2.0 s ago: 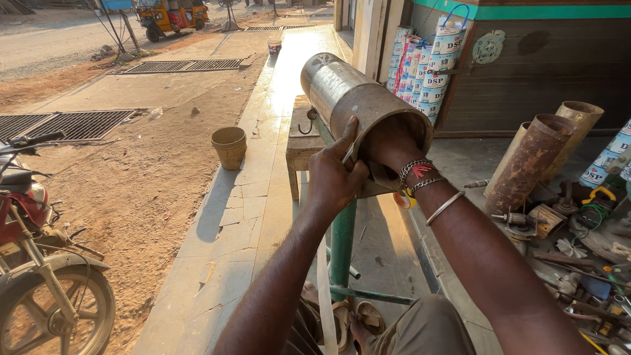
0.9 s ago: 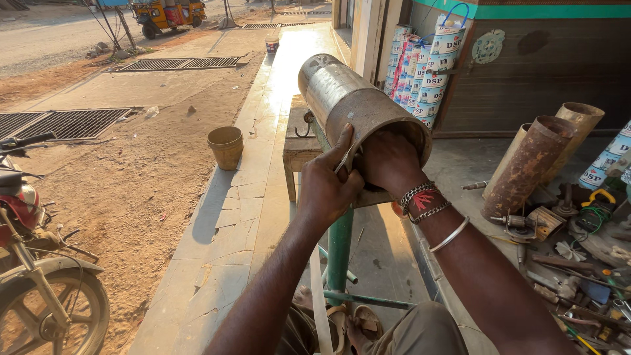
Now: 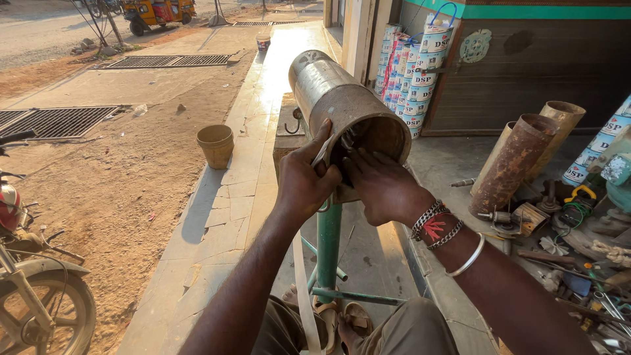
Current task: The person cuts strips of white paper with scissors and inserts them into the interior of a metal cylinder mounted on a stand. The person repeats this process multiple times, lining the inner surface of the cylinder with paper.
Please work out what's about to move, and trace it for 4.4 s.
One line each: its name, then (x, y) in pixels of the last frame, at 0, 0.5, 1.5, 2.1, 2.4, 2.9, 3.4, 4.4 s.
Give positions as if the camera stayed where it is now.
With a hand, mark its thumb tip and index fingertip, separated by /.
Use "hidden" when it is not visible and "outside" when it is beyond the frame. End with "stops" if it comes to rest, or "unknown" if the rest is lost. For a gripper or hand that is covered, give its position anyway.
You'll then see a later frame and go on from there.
metal cylinder: (345, 106) (339, 106) (342, 110) (309, 122) (332, 138) (360, 133) (354, 131) (340, 153)
long white paper strip: (302, 281) (298, 290) (304, 292) (262, 294) (276, 310) (309, 329) (300, 323) (308, 324)
left hand: (331, 170)/(327, 120) (332, 171)/(327, 120) (341, 171)/(330, 123) (235, 161)/(197, 130) (302, 188)/(290, 151) (352, 192)/(335, 148) (346, 193)/(330, 147) (306, 292)/(318, 274)
right hand: (371, 204)/(348, 159) (368, 199)/(345, 159) (354, 193)/(347, 165) (383, 161)/(381, 126) (378, 196)/(382, 147) (353, 153)/(354, 140) (355, 160)/(351, 144) (319, 323)/(326, 316)

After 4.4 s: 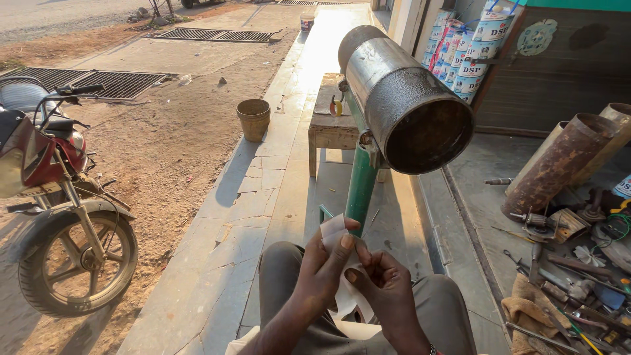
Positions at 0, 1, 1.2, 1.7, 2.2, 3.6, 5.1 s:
long white paper strip: (343, 266) (349, 284) (348, 285) (321, 273) (330, 331) (348, 308) (307, 332)
left hand: (347, 235)/(357, 223) (343, 235)/(364, 245) (341, 236)/(362, 249) (277, 219)/(300, 226) (328, 329)/(314, 332) (266, 349)/outside (303, 328)/outside
right hand: (351, 270)/(357, 266) (358, 285)/(358, 280) (357, 286)/(357, 277) (358, 298)/(354, 289) (337, 325)/(334, 321) outside outside

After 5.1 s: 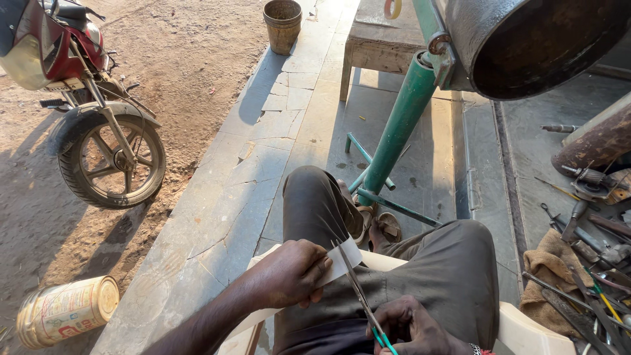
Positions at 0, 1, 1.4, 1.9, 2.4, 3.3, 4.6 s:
long white paper strip: (333, 264) (312, 283) (325, 278) (353, 244) (361, 260) (355, 225) (365, 263)
short white paper strip: hidden hidden hidden (433, 247) (399, 271) (387, 268) (408, 272)
green-handled scissors: (365, 304) (388, 315) (401, 322) stops
left hand: (330, 260)/(318, 286) (310, 276)/(303, 290) (342, 260)/(336, 259) (345, 228)/(338, 211) (366, 212)/(376, 181) (361, 217)/(372, 197) (400, 228)/(401, 227)

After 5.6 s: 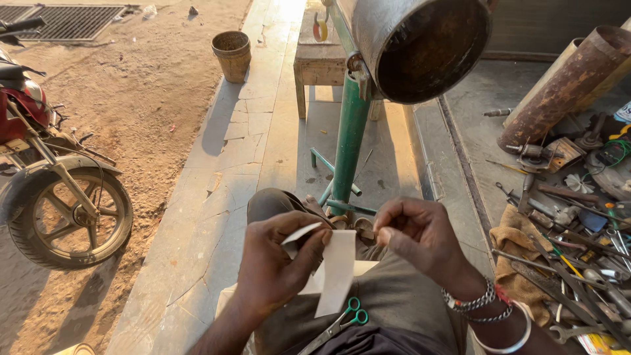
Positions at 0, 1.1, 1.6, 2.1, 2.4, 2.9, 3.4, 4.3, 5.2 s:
long white paper strip: (306, 242) (355, 249) (339, 240) (358, 236) (311, 269) (319, 200) (336, 216) (333, 218) (366, 240)
short white paper strip: (337, 272) hidden (365, 254) (383, 275) (407, 230) (348, 232) (366, 264) (360, 252) (405, 237)
left hand: (333, 234)/(331, 231) (350, 244)/(364, 221) (360, 234)/(364, 215) (369, 240)/(366, 218) (337, 202)/(342, 196) (341, 197)/(342, 178) (364, 219)/(366, 222) (367, 218)/(360, 206) (354, 242)/(368, 217)
right hand: (377, 240)/(376, 232) (384, 228)/(384, 224) (377, 230)/(378, 222) (383, 224)/(387, 219) (435, 209)/(433, 205) (379, 253)/(379, 246) (380, 230)/(381, 219) (377, 220)/(386, 213) (387, 230)/(390, 227)

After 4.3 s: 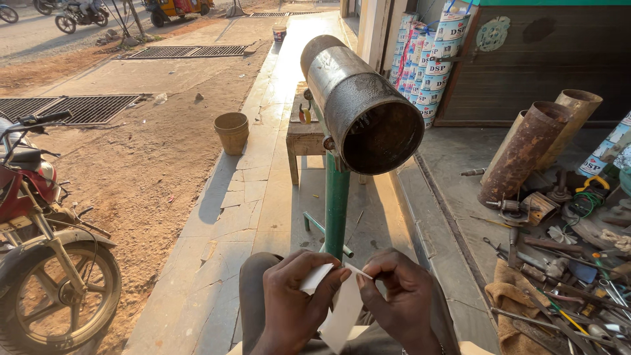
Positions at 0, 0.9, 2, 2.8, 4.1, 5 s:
long white paper strip: (317, 278) (348, 298) (339, 293) (337, 303) (303, 271) (301, 280)
short white paper strip: (343, 311) (384, 294) (384, 298) (380, 290) hidden hidden
left hand: (347, 276)/(340, 265) (337, 300)/(347, 275) (357, 292)/(352, 277) (340, 304)/(369, 285) (349, 156)/(344, 104) (351, 159)/(346, 107)
right hand: (358, 279)/(366, 272) (369, 288)/(371, 285) (362, 280)/(366, 277) (370, 269)/(364, 265) (352, 138)/(355, 106) (358, 143)/(359, 122)

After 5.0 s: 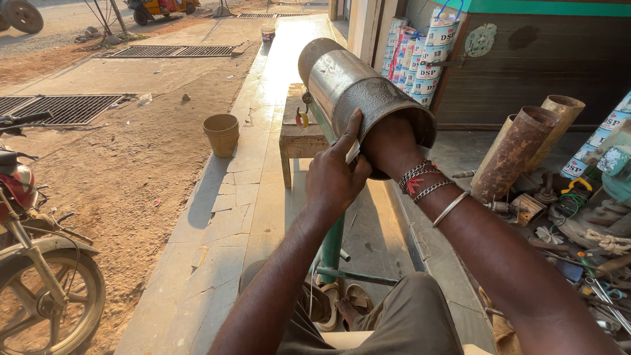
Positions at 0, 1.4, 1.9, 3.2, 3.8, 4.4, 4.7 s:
long white paper strip: (313, 286) (308, 276) (311, 272) (308, 272) (309, 274) (320, 275) (321, 234)
left hand: (361, 162)/(357, 109) (354, 161)/(350, 109) (354, 161)/(348, 108) (350, 161)/(344, 110) (352, 160)/(347, 108) (353, 158)/(341, 107) (333, 168)/(342, 154)
right hand: (362, 146)/(363, 124) (359, 143)/(364, 135) (362, 145)/(369, 146) (383, 194)/(360, 155) (377, 187)/(354, 150) (368, 200)/(364, 152) (380, 210)/(381, 179)

